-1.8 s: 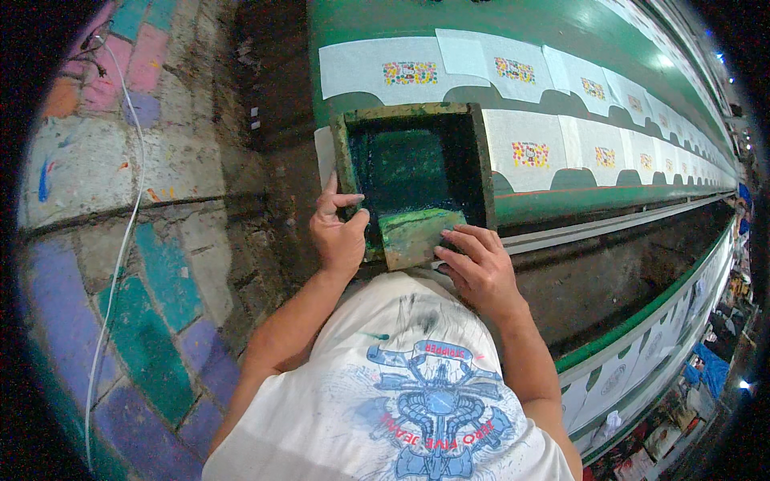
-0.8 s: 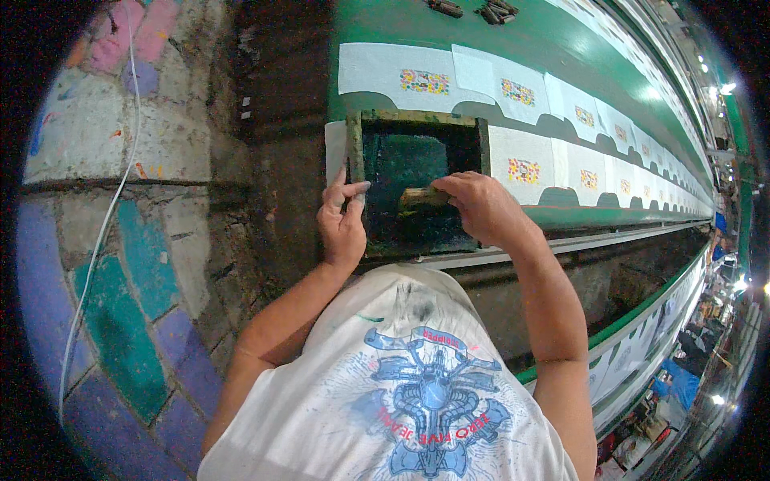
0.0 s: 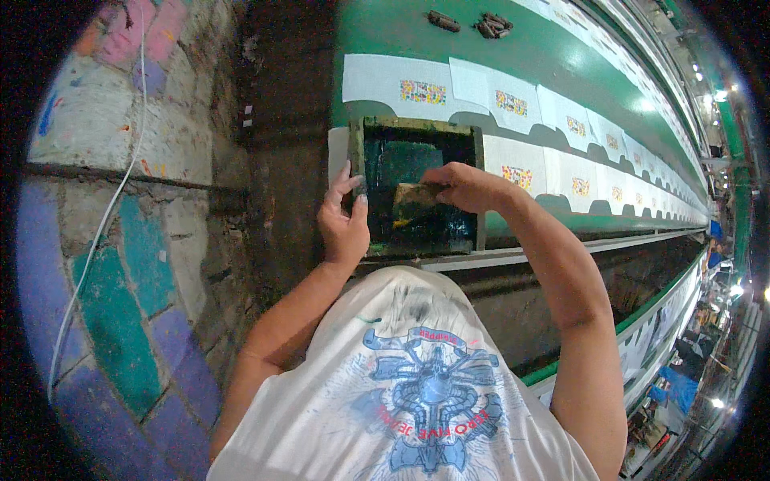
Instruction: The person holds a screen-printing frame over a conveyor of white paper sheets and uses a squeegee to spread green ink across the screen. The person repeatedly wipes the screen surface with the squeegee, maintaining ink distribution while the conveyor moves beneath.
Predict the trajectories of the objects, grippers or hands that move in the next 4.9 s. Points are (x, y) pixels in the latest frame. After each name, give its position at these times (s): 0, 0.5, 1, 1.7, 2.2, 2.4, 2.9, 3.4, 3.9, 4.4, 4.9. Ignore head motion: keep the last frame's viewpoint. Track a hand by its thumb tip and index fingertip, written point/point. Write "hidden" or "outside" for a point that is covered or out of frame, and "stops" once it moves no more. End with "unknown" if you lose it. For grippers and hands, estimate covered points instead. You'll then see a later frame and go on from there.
wooden screen-printing frame: (417, 188) (418, 187) (415, 190) (414, 188) (480, 186) (509, 191) (514, 188) (492, 186) (505, 188) stops
green-stained wooden squeegee: (423, 196) (424, 140) (418, 150) (416, 235) (471, 232) (500, 231) (507, 225) (505, 225) (502, 188) (505, 156) (506, 224)
left hand: (361, 198)/(360, 181) (363, 201)/(361, 183) (360, 201)/(358, 183) (360, 212)/(360, 186) (425, 208)/(428, 193) (460, 208)/(464, 193) (457, 205)/(455, 186) (452, 205)/(451, 187) (464, 203)/(464, 193) (466, 200)/(466, 185) (472, 205)/(470, 184)
right hand: (440, 201)/(421, 192) (452, 151)/(426, 132) (448, 164)/(420, 142) (440, 247)/(421, 227) (502, 249)/(502, 229) (530, 246)/(532, 231) (543, 237)/(544, 228) (540, 239)/(538, 227) (540, 199)/(525, 188) (538, 168)/(519, 152) (535, 236)/(520, 217)

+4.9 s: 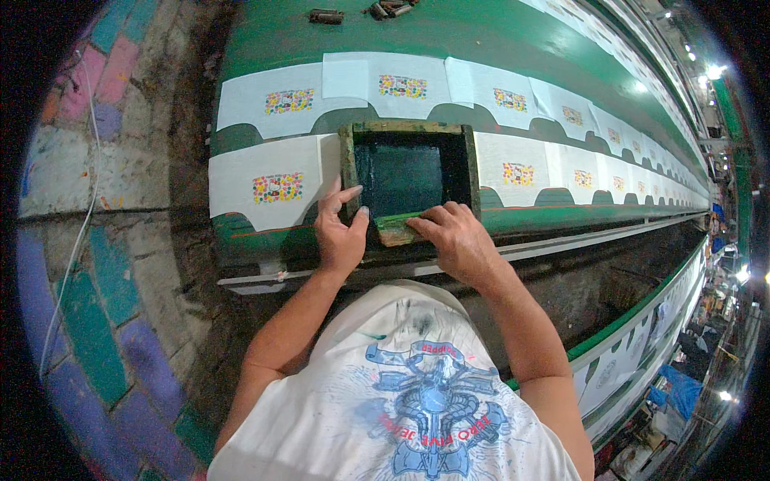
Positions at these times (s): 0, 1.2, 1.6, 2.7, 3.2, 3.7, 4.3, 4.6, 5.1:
wooden screen-printing frame: (410, 189) (517, 184) (516, 183) (513, 183) (516, 184) (519, 182) (575, 187) (577, 187) (581, 188)
green-stained wooden squeegee: (410, 228) (526, 222) (527, 221) (519, 175) (519, 190) (526, 220) (581, 220) (587, 219) (592, 218)
left hand: (363, 210)/(357, 188) (462, 202)/(465, 190) (460, 204)/(460, 190) (472, 203)/(476, 198) (479, 203)/(482, 193) (469, 207)/(475, 193) (539, 201)/(543, 193) (541, 203)/(544, 196) (544, 204)/(547, 198)
right hand: (440, 241)/(415, 221) (544, 232)/(546, 225) (548, 233)/(549, 223) (545, 181)/(525, 167) (544, 202)/(525, 185) (539, 232)/(536, 217) (591, 234)/(595, 221) (597, 235)/(601, 223) (601, 230)/(604, 219)

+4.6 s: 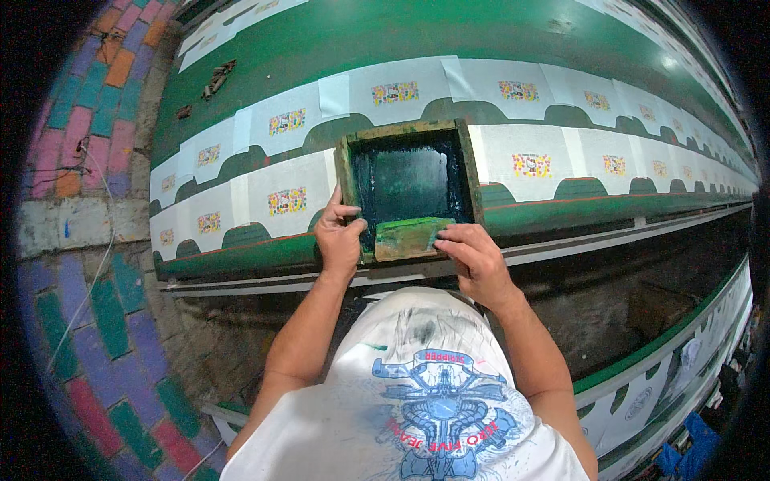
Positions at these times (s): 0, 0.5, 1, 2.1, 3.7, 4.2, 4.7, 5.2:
wooden screen-printing frame: (409, 191) (413, 190) (418, 193) (418, 196) (532, 181) (522, 180) (532, 179) (530, 179)
green-stained wooden squeegee: (414, 238) (413, 235) (423, 218) (412, 228) (544, 225) (539, 222) (529, 143) (538, 211)
left hand: (362, 222)/(358, 213) (366, 223)/(360, 216) (371, 214)/(369, 207) (371, 215)/(370, 201) (479, 212)/(478, 199) (482, 207)/(481, 196) (487, 197)/(487, 182) (488, 198)/(486, 182)
right hand: (458, 260)/(441, 241) (455, 251)/(438, 236) (455, 220)/(435, 211) (435, 238)/(414, 219) (574, 241)/(568, 228) (554, 233)/(543, 219) (554, 147)/(536, 134) (560, 223)/(542, 204)

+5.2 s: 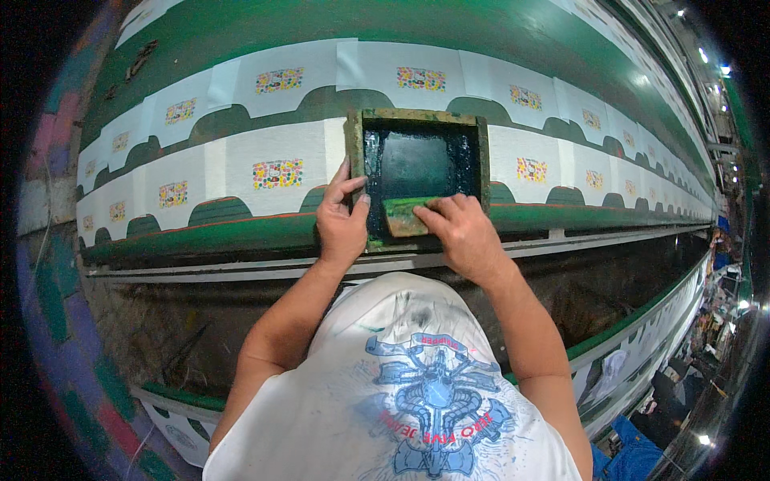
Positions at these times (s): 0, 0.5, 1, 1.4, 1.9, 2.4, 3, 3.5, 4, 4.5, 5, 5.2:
wooden screen-printing frame: (417, 179) (430, 177) (523, 182) (528, 184) (519, 182) (525, 181) (524, 182) (541, 181) (590, 189) (591, 191) (581, 186) (585, 188)
green-stained wooden squeegee: (417, 216) (431, 226) (528, 226) (535, 224) (533, 222) (531, 147) (532, 214) (544, 222) (593, 222) (599, 222) (593, 217) (597, 199)
left hand: (366, 197)/(365, 179) (367, 205)/(374, 193) (474, 202)/(480, 193) (478, 204)/(483, 195) (480, 202)/(483, 194) (483, 201)/(490, 195) (487, 203)/(494, 197) (493, 201)/(501, 195) (553, 200)/(560, 195) (554, 202)/(559, 195) (555, 197)/(557, 188) (557, 196)/(560, 186)
right hand: (445, 231)/(422, 209) (465, 242)/(458, 226) (547, 238)/(545, 226) (556, 239)/(554, 227) (548, 236)/(539, 221) (556, 159)/(537, 144) (550, 228)/(538, 208) (561, 234)/(560, 221) (603, 233)/(603, 224) (609, 233)/(610, 225) (604, 225)/(597, 214) (611, 203)/(602, 194)

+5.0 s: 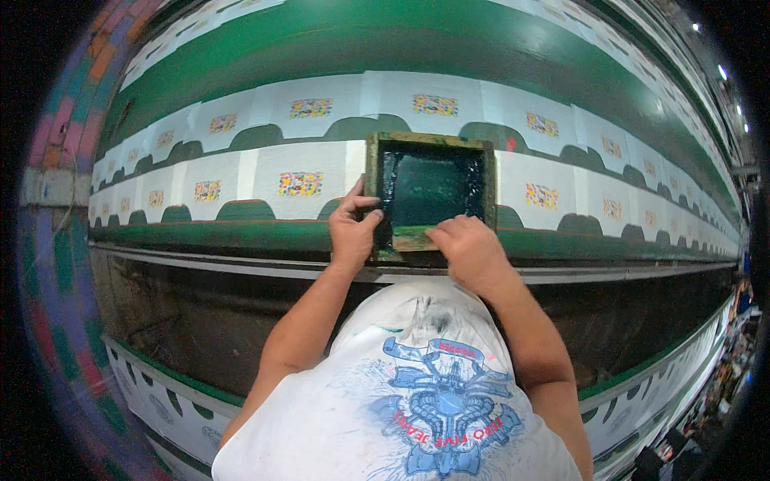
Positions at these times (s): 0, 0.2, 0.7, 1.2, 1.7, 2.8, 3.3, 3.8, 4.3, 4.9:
wooden screen-printing frame: (431, 198) (421, 200) (411, 194) (408, 189) (435, 191) (588, 210) (570, 209) (568, 208) (570, 207) (564, 215)
green-stained wooden squeegee: (423, 238) (430, 212) (428, 184) (424, 241) (425, 241) (547, 248) (547, 248) (552, 181) (545, 225) (540, 252)
left hand: (378, 214)/(377, 202) (385, 213)/(383, 200) (390, 217)/(392, 211) (390, 218)/(390, 207) (377, 222)/(383, 209) (484, 227)/(487, 219) (491, 228)/(494, 221) (493, 222)/(495, 212) (490, 219)/(489, 208) (395, 119)/(391, 108)
right hand: (453, 252)/(433, 235) (465, 216)/(443, 204) (464, 195)/(437, 175) (455, 260)/(431, 236) (454, 258)/(445, 243) (563, 266)/(558, 253) (559, 262)/(550, 246) (566, 186)/(552, 174) (563, 238)/(545, 221) (545, 272)/(542, 246)

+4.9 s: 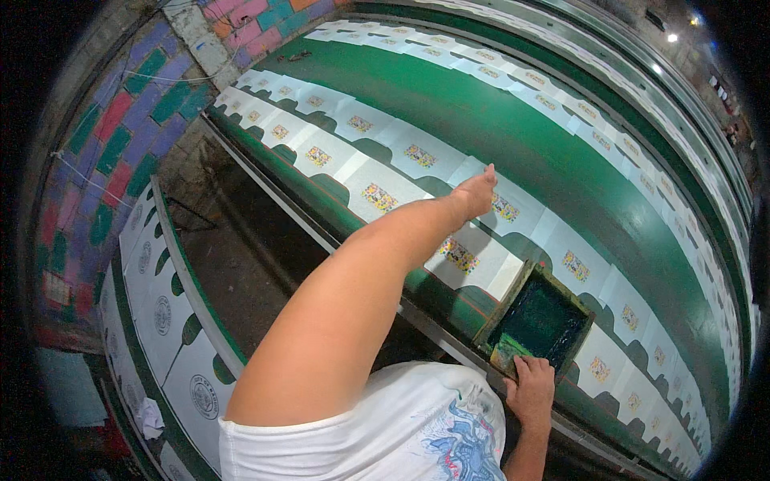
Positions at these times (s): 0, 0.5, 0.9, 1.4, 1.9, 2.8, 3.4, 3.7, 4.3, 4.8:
wooden screen-printing frame: (537, 322) (537, 322) (537, 322) (537, 322) (552, 327) (618, 388) (624, 393) (613, 386) stops
green-stained wooden squeegee: (511, 358) (514, 365) (512, 361) (510, 358) (508, 360) (571, 403) (575, 402) (573, 400) (594, 374) (592, 373)
left hand: (471, 202)/(473, 192) (459, 188)/(464, 177) (486, 199)/(491, 187) (476, 280)/(482, 273) (489, 321)/(503, 306) (554, 370)/(563, 364) (554, 370)/(559, 363) (554, 371)/(559, 366) (555, 373)/(559, 370) (555, 375)/(559, 375)
right hand: (507, 382)/(517, 358) (558, 362)/(579, 321) (379, 231)/(344, 208) (509, 375)/(518, 362) (514, 380)/(517, 363) (580, 422)/(586, 413) (589, 422)/(592, 414) (587, 421)/(590, 411) (610, 386)/(607, 376) (605, 388)/(602, 373)

